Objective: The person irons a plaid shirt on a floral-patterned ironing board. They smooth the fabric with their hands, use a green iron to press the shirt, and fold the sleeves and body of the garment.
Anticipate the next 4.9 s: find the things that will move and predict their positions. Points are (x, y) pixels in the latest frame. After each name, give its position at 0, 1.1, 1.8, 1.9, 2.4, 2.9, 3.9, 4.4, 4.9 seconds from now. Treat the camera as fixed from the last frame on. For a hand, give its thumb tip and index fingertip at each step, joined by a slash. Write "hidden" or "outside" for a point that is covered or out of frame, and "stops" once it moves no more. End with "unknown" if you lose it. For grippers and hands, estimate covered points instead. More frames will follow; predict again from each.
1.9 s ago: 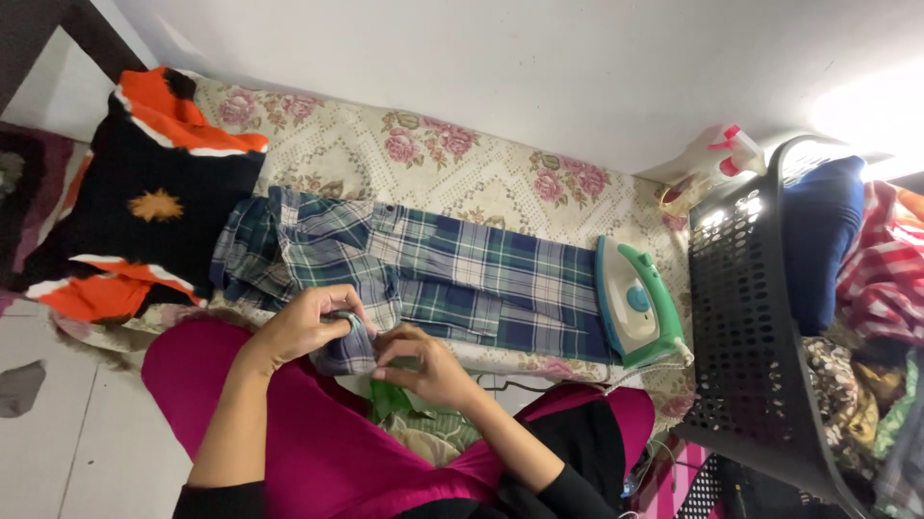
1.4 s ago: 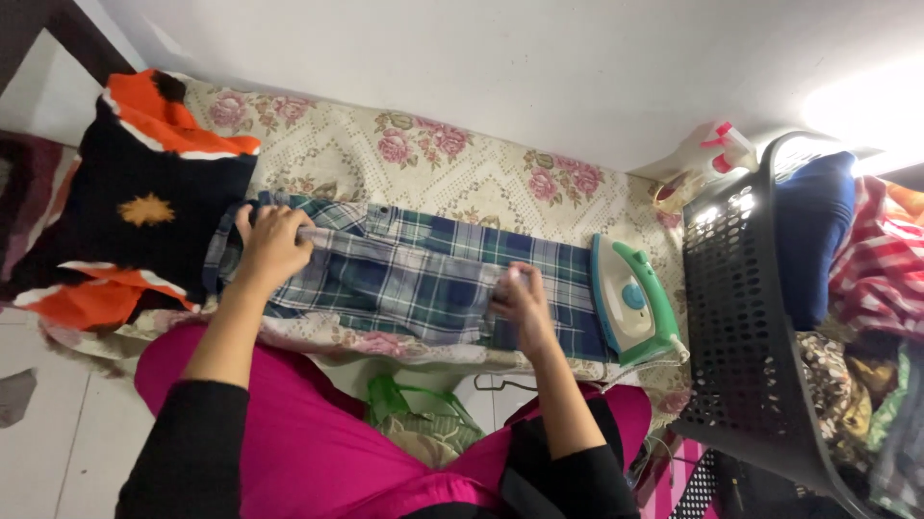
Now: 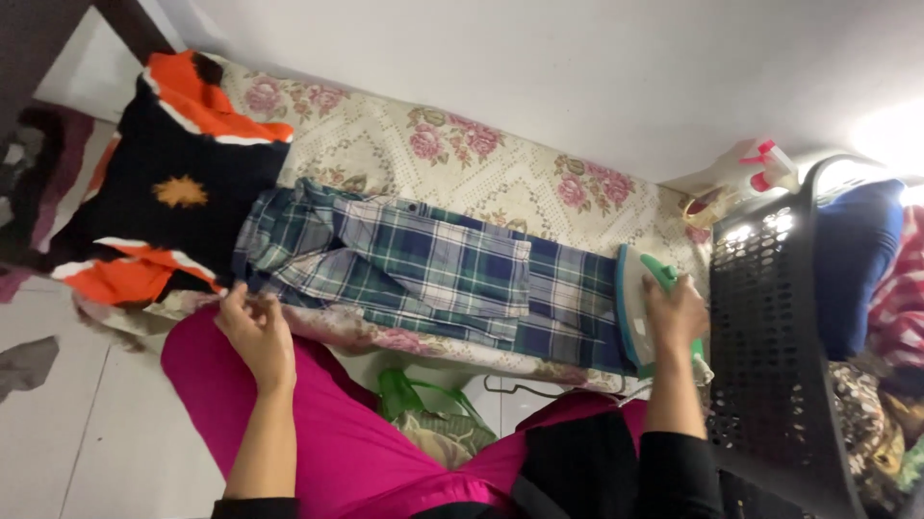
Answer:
blue-green plaid shirt: (433, 277) (380, 278) (455, 285) stops
green and white iron: (653, 307) (430, 257) (615, 306) (583, 319) (554, 291) (629, 314) (659, 331) (659, 331) (605, 316)
left hand: (275, 294)/(249, 283) (256, 292)/(252, 279) (422, 285)/(424, 259) (446, 288)/(441, 259) (448, 289)/(446, 256) (449, 289)/(450, 259) (450, 289)/(449, 259) (450, 289)/(448, 260) (423, 289)/(420, 261)
right hand: (642, 277)/(675, 282) (403, 243)/(428, 222) (600, 289)/(629, 280) (575, 311)/(596, 287) (530, 273)/(554, 261) (609, 281)/(636, 282) (491, 284)/(491, 258) (554, 285)/(579, 261) (595, 293)/(620, 290)

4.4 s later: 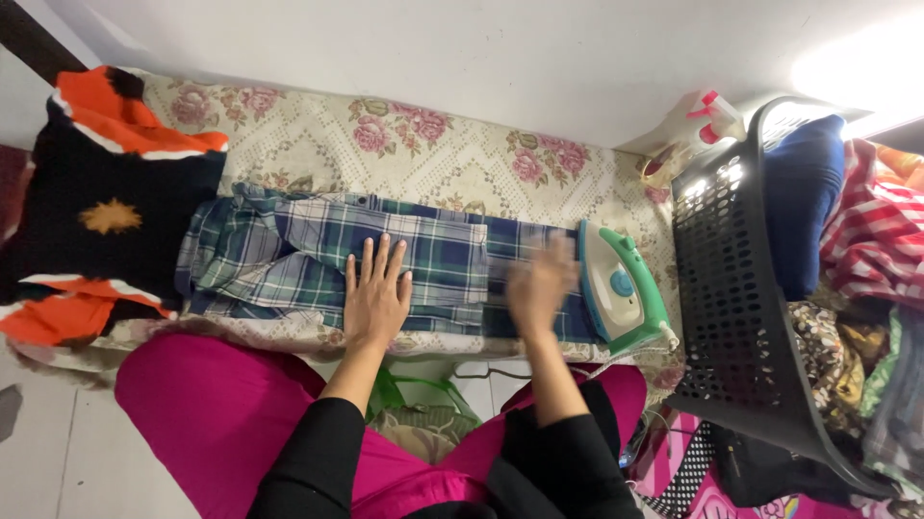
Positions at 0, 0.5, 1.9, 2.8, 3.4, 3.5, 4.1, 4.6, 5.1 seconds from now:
blue-green plaid shirt: (419, 270) (419, 270) (419, 270) (419, 270) (419, 270) (421, 269) (412, 268) (347, 259) (349, 259)
green and white iron: (622, 287) (568, 280) (553, 272) (666, 283) (674, 293) stops
left hand: (410, 273)/(405, 244) (383, 276)/(376, 248) (390, 279)/(390, 244) (389, 276)/(389, 243) (389, 277)/(390, 244) (390, 277)/(389, 244) (390, 279)/(389, 245) (390, 280)/(388, 246) (393, 284)/(392, 259)
right hand: (516, 256)/(538, 228) (558, 258)/(583, 253) (532, 259)/(559, 243) (668, 255)/(699, 253) (599, 325)/(618, 338) (606, 311)/(625, 329) (582, 268)/(593, 274) (491, 292)/(502, 292) (523, 302)/(523, 274)

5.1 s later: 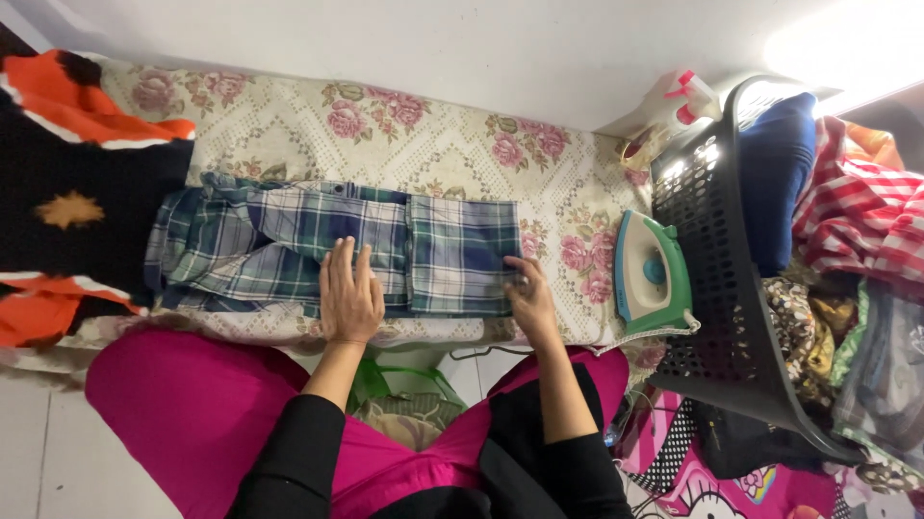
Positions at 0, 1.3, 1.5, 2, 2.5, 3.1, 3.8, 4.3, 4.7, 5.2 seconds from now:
blue-green plaid shirt: (325, 248) (421, 262) (405, 270) (400, 286) (398, 288) (391, 290) (391, 289) (454, 236) (445, 230) (441, 227)
green and white iron: (653, 274) (487, 247) (446, 251) (395, 237) (397, 236) (392, 237) (397, 235) (403, 239) stops
left hand: (371, 273)/(369, 247) (298, 292)/(291, 300) (296, 296)/(288, 297) (291, 308)/(292, 296) (286, 305)/(284, 293) (261, 233)/(266, 237) (281, 232)/(291, 240) (281, 244)/(284, 226) (280, 244)/(276, 228) (274, 251)/(272, 239)
right hand: (504, 287)/(503, 258) (473, 245)/(496, 229) (432, 243)/(455, 225) (367, 220)/(399, 210) (367, 217)/(399, 209) (365, 222)/(398, 209) (369, 216)/(387, 185) (299, 216)/(304, 218) (305, 223)/(300, 221) (283, 266)/(278, 259)

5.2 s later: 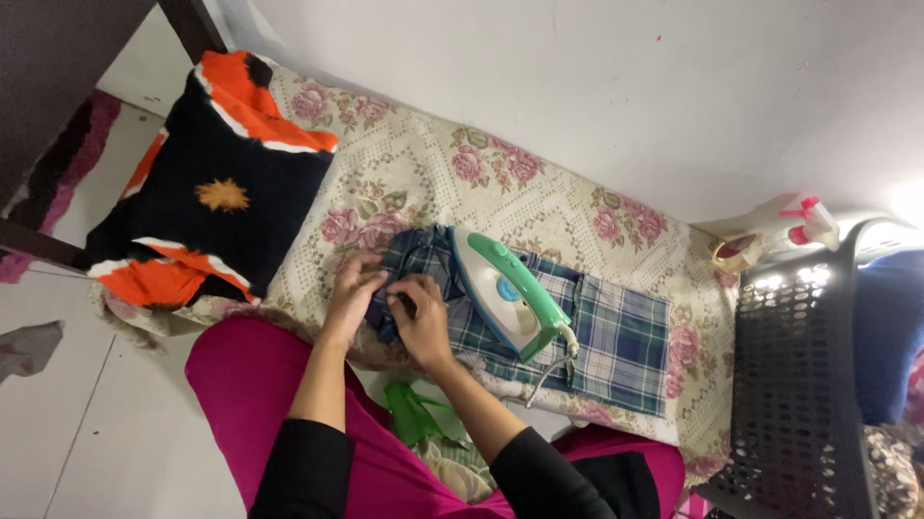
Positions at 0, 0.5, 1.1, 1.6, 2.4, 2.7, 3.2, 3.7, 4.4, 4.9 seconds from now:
blue-green plaid shirt: (556, 296) (562, 297) (564, 297) (563, 301) (569, 313) (536, 327) (536, 327) (536, 327) (536, 327) (561, 339)
green and white iron: (508, 293) (508, 293) (508, 293) (507, 288) (504, 289) (505, 297) (578, 317) (642, 331) (736, 389) (749, 400)
left hand: (382, 274)/(381, 261) (383, 275)/(400, 263) (395, 255)/(409, 242) (403, 250)/(407, 236) (423, 223)/(412, 222) (420, 290)/(418, 288) (450, 351)/(461, 332) (443, 341)/(450, 326) (442, 342)/(450, 325) (451, 344)/(459, 330)
right hand: (393, 294)/(391, 286) (375, 308)/(390, 303) (400, 299)/(408, 288) (477, 265)/(497, 243) (482, 271)/(510, 272) (477, 275)/(502, 279) (561, 285)/(586, 289) (629, 288)/(652, 298) (718, 361)/(739, 353) (697, 369)/(703, 362)

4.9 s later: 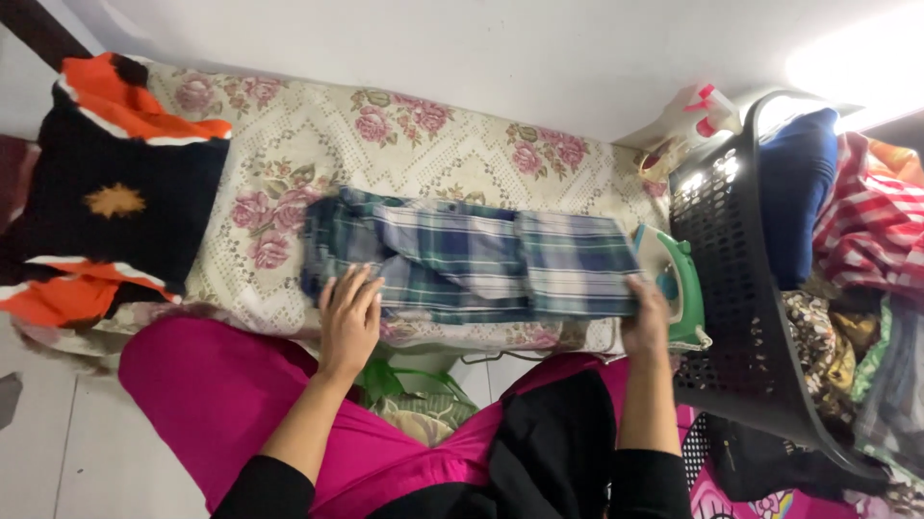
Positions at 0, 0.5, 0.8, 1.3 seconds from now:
blue-green plaid shirt: (469, 262) (456, 260) stops
left hand: (377, 295)/(382, 281) (359, 280)/(382, 277) (378, 294)/(368, 265) (370, 297)/(376, 286)
right hand: (626, 273)/(632, 266) (478, 250)/(483, 253) (432, 293)/(434, 276) (496, 267)/(513, 264)

